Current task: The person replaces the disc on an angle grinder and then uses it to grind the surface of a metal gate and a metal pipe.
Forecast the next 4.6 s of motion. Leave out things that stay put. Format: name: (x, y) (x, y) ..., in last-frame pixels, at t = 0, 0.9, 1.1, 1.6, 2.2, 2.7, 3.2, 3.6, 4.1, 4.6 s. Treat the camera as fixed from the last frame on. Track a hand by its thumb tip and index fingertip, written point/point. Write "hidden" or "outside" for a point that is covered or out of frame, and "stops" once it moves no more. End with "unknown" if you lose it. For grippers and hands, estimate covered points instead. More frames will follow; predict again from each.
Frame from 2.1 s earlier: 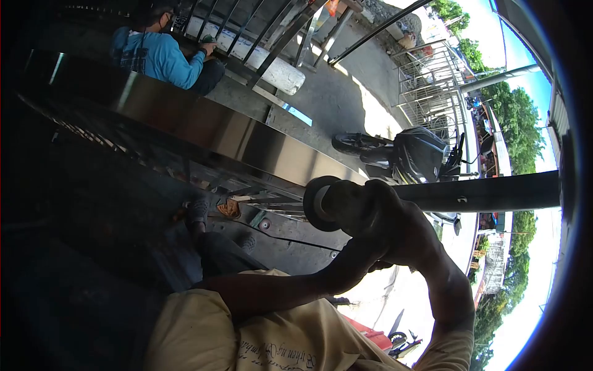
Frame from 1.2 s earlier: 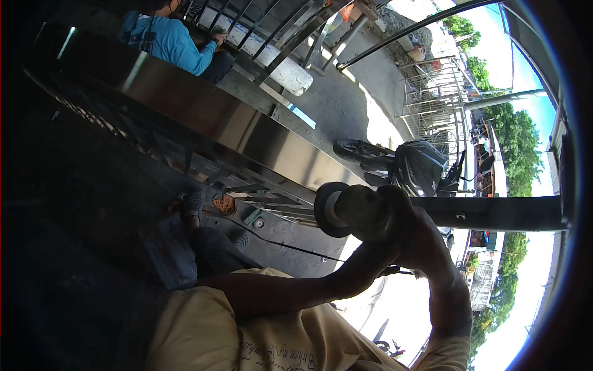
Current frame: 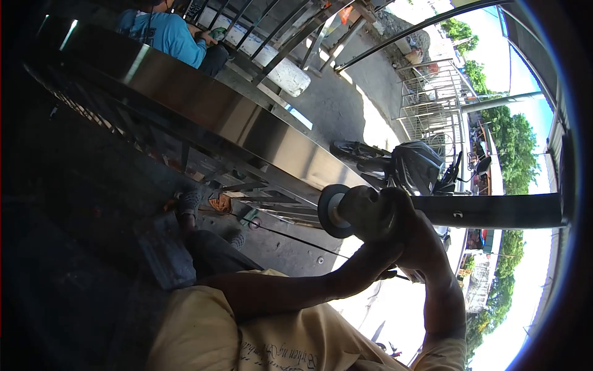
green angle grinder with polishing disc: (363, 213) (331, 226) (324, 219) (320, 220) (321, 256) (244, 205) hidden hidden hidden hidden
left hand: (397, 246)/(401, 241) (382, 256)/(385, 229) (384, 256)/(388, 229) (386, 258)/(389, 226) (342, 299)/(349, 251) (272, 267)/(288, 214) unknown
right hand: (368, 248)/(384, 195) (339, 260)/(342, 218) (336, 263)/(341, 220) (338, 257)/(341, 214) (319, 295)/(362, 246) (226, 263)/(287, 191) unknown

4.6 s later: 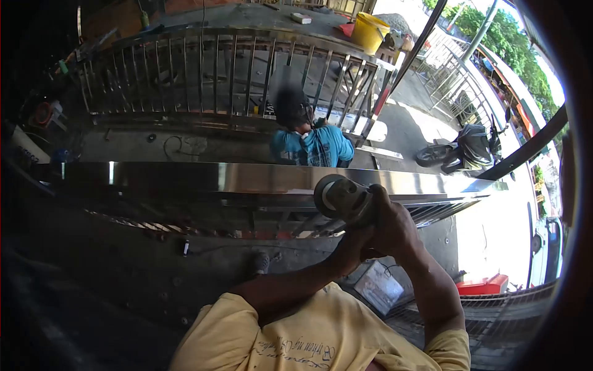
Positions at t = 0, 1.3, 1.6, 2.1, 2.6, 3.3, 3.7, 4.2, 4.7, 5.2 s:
green angle grinder with polishing disc: (350, 203) (336, 191) (329, 192) (327, 191) (315, 190) (309, 195) (332, 223) (253, 228) (263, 227) (274, 227)
left hand: (370, 224)/(379, 217) (359, 218)/(378, 216) (351, 221)/(369, 219) (353, 219)/(370, 216) (344, 220)/(360, 217) (333, 222)/(351, 218) (337, 261)/(345, 246) (249, 261)/(258, 239) (258, 256)/(264, 238) (265, 257)/(269, 242)
right hand: (361, 232)/(375, 193) (340, 208)/(349, 176) (334, 210)/(342, 179) (332, 209)/(342, 176) (321, 205)/(332, 172) (317, 213)/(333, 179) (324, 241)/(355, 217) (256, 245)/(282, 230) (265, 244)/(285, 227) (268, 241)/(297, 231)

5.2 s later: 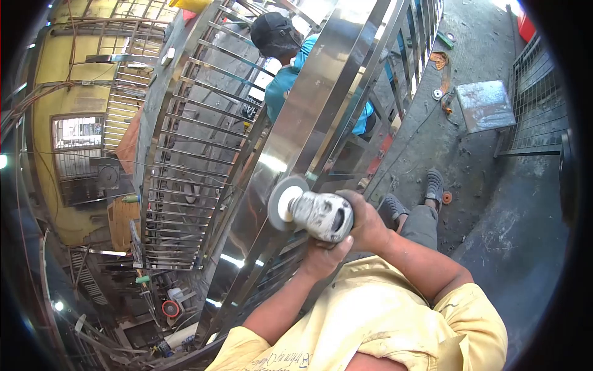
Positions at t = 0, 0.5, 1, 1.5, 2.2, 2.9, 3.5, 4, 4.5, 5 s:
green angle grinder with polishing disc: (320, 215) (312, 221) (372, 220) (513, 131) hidden outside outside outside outside outside
left hand: (347, 244)/(339, 223) (345, 246)/(339, 228) (398, 276)/(396, 242) (502, 211)/(493, 177) (546, 84)/(531, 48) (470, 4)/outside outside outside outside outside
right hand: (327, 236)/(337, 196) (317, 251)/(330, 202) (365, 271)/(375, 153) (529, 154)/(496, 114) unknown

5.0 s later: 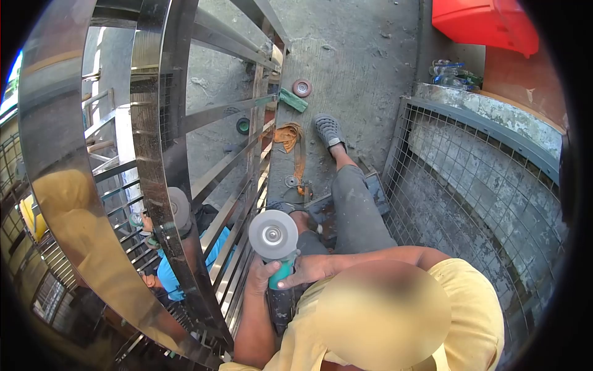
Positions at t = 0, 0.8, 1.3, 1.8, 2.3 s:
green angle grinder with polishing disc: (279, 266) (319, 232) (279, 318) (281, 297) (298, 135)
left hand: (278, 264)/(283, 240) (278, 291)/(274, 282) (307, 291)/(308, 288) (287, 287)/(286, 282) (270, 219)/(264, 211)
right hand: (278, 287)/(279, 278) (324, 253)/(296, 255) (299, 333)/(282, 295) (290, 322)/(276, 280) (294, 154)/(284, 136)

